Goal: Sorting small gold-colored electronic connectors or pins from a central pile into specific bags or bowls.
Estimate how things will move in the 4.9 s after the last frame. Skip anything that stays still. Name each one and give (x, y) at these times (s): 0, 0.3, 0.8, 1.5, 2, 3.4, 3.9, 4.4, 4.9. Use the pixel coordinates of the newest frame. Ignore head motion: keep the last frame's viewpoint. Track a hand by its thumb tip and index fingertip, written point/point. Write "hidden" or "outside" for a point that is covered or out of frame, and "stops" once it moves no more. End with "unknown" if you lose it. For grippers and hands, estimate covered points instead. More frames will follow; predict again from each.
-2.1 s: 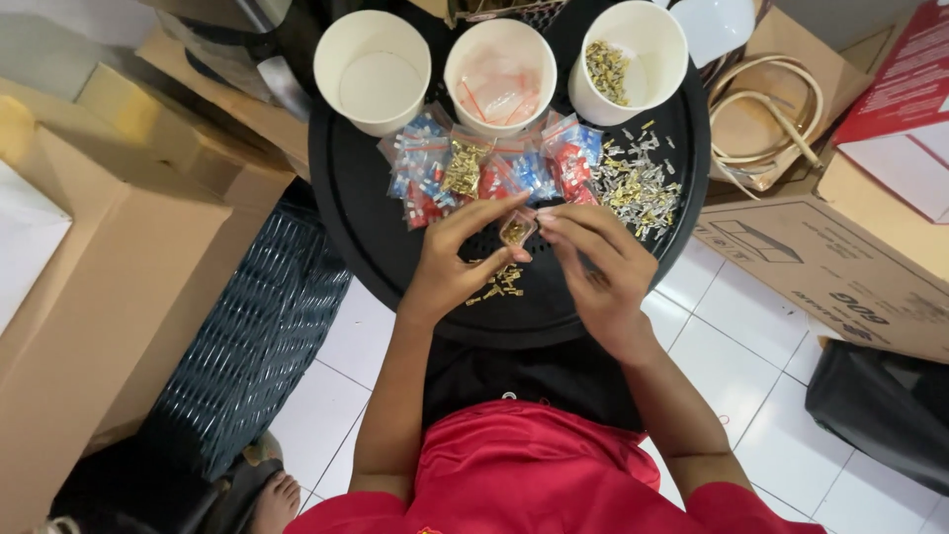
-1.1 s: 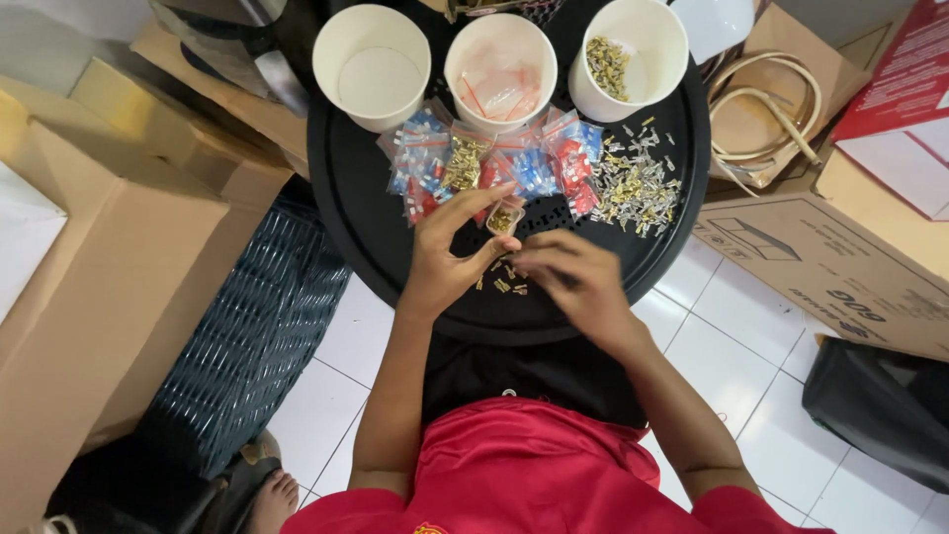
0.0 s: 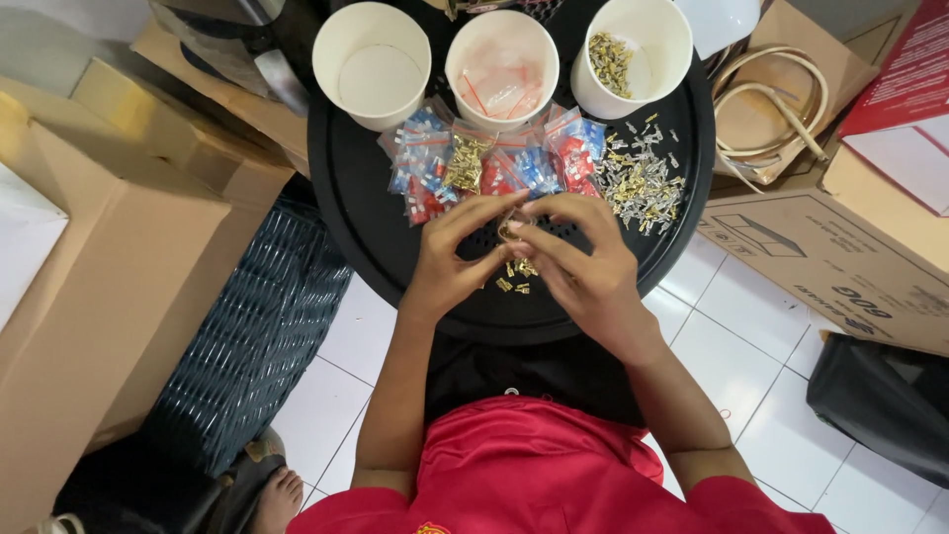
right hand: (526, 236)/(513, 221) (520, 272)/(522, 248) (551, 244)/(546, 238) (528, 212)/(520, 207) (538, 227)/(523, 224) (541, 254)/(550, 252) (545, 231)/(547, 229) (562, 223)/(557, 202) (535, 263)/(529, 247)

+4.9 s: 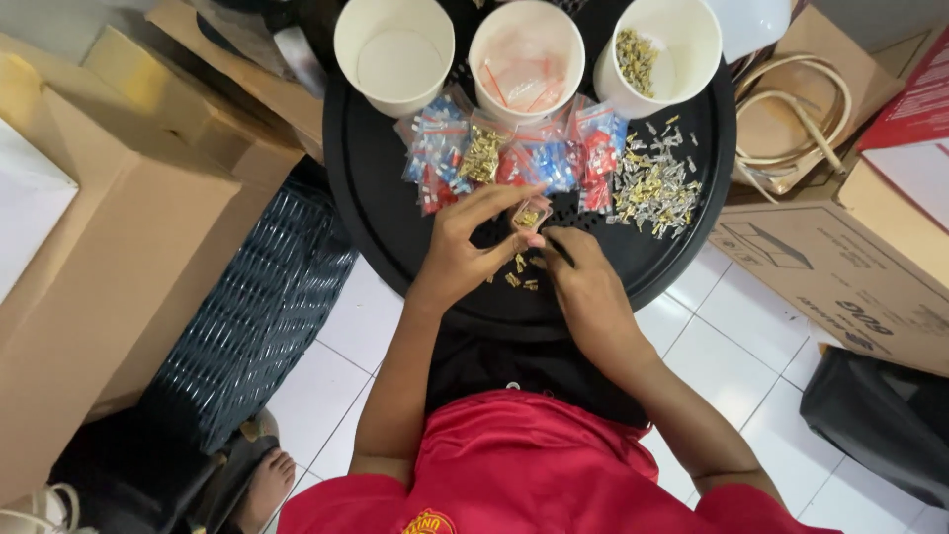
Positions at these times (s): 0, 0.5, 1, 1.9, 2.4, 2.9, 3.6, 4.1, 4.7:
right hand: (545, 259)/(540, 242) (532, 262)/(526, 256) (553, 234)/(533, 230) (535, 282)/(538, 273) (561, 256)/(556, 239) (540, 250)/(530, 230) (529, 262)/(531, 255) (537, 232)/(527, 222) (531, 263)/(535, 247)

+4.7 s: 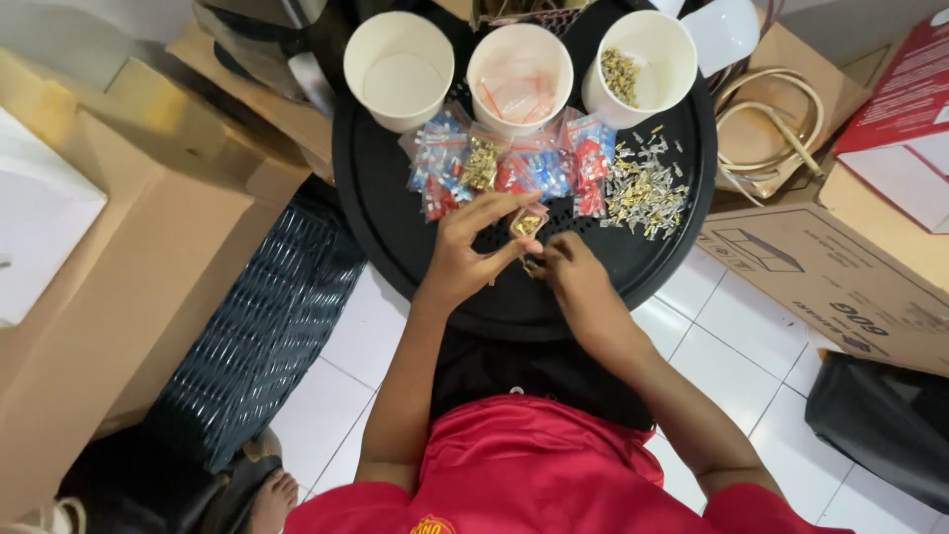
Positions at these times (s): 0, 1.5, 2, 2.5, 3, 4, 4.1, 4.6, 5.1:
small clear zip bag of gold connectors: (528, 223) (526, 226) (525, 224) (528, 226) (529, 228) (532, 235) (532, 236) (536, 238) (533, 246)
small bunch of gold connectors: (529, 267) (534, 222) hidden hidden hidden hidden hidden hidden hidden
left hand: (547, 242)/(541, 197) (547, 246)/(541, 194) (548, 244)/(542, 194) (546, 247)/(541, 199) (545, 244)/(543, 196) (540, 245)/(544, 214) (543, 246)/(544, 214) (538, 248)/(542, 224) (524, 246)/(526, 235)
right hand: (531, 266)/(535, 252) (536, 228)/(534, 222) (510, 290)/(527, 262) (536, 271)/(535, 265) (553, 231)/(543, 224) (536, 248)/(533, 235) (541, 247)/(535, 230) (554, 240)/(546, 235) (544, 243)/(543, 237)

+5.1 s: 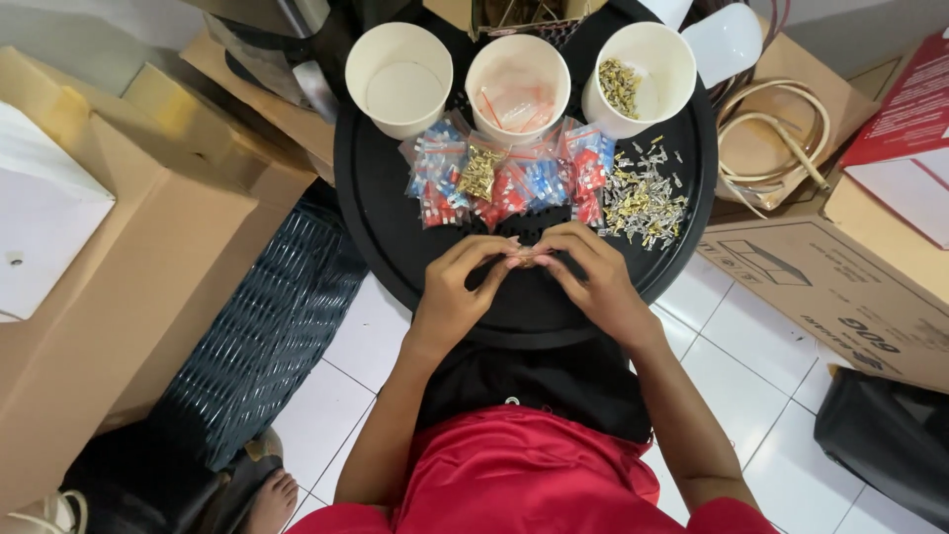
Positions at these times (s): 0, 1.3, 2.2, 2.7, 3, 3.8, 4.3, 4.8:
small clear zip bag of gold connectors: (526, 258) (537, 281) (543, 259) (545, 245) (554, 243) (639, 152) (708, 98) (627, 22)
left hand: (516, 257)/(518, 247) (530, 266)/(522, 266) (520, 246)/(514, 251) (516, 241)/(511, 252) (544, 264)/(524, 240) (592, 241)/(589, 204) (618, 215)/(621, 187) (641, 188)/(676, 156)
right hand: (537, 255)/(536, 249) (536, 263)/(544, 261) (517, 264)/(517, 259) (549, 248)/(532, 238) (541, 269)/(549, 254) (597, 242)/(613, 227) (622, 212)/(631, 212) (672, 209)/(671, 202)

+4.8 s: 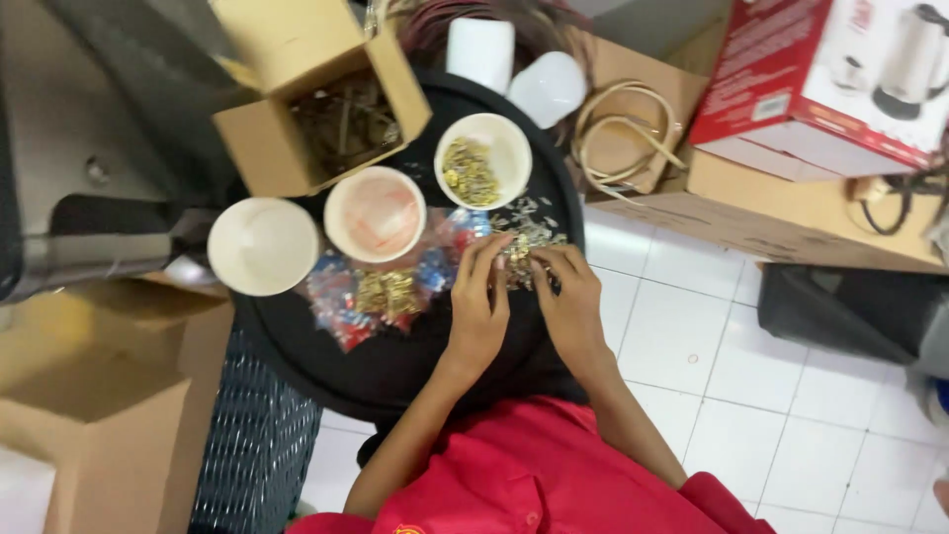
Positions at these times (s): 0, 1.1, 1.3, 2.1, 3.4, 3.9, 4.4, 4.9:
left hand: (498, 262)/(514, 233) (473, 220)/(514, 203) (474, 217)/(522, 202) (495, 244)/(503, 209) (500, 247)/(514, 217) (485, 245)/(487, 271) (479, 253)/(473, 278) (480, 253)/(475, 275)
right hand: (535, 260)/(532, 254) (532, 232)/(529, 227) (531, 236)/(526, 227) (524, 221)/(518, 214) (521, 244)/(516, 233) (475, 205)/(478, 190) (465, 225)/(461, 215) (478, 218)/(476, 216)

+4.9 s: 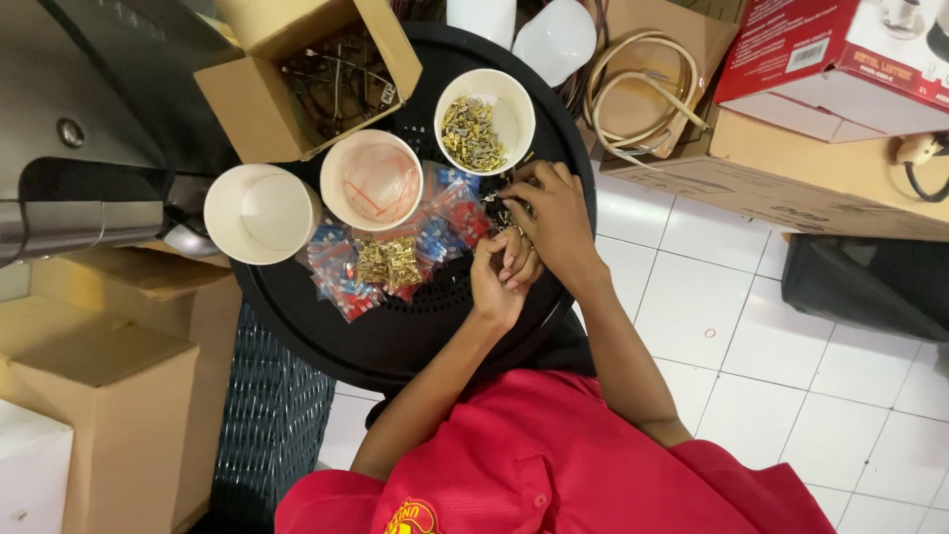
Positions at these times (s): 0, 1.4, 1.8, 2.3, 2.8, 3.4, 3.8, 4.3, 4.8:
left hand: (507, 239)/(503, 263) (496, 231)/(500, 251) (498, 230)/(506, 248) (496, 219)/(527, 211) (494, 221)/(497, 256) (493, 216)/(522, 215) (501, 220)/(513, 209) (481, 214)/(515, 187) (477, 215)/(507, 186)
right hand: (503, 203)/(501, 200) (484, 200)/(497, 194) (489, 198)/(505, 197) (525, 211)/(534, 210) (496, 200)/(507, 195) (538, 218)/(527, 215) (541, 221)/(536, 210) (548, 196)/(543, 193) (559, 203)/(548, 201)

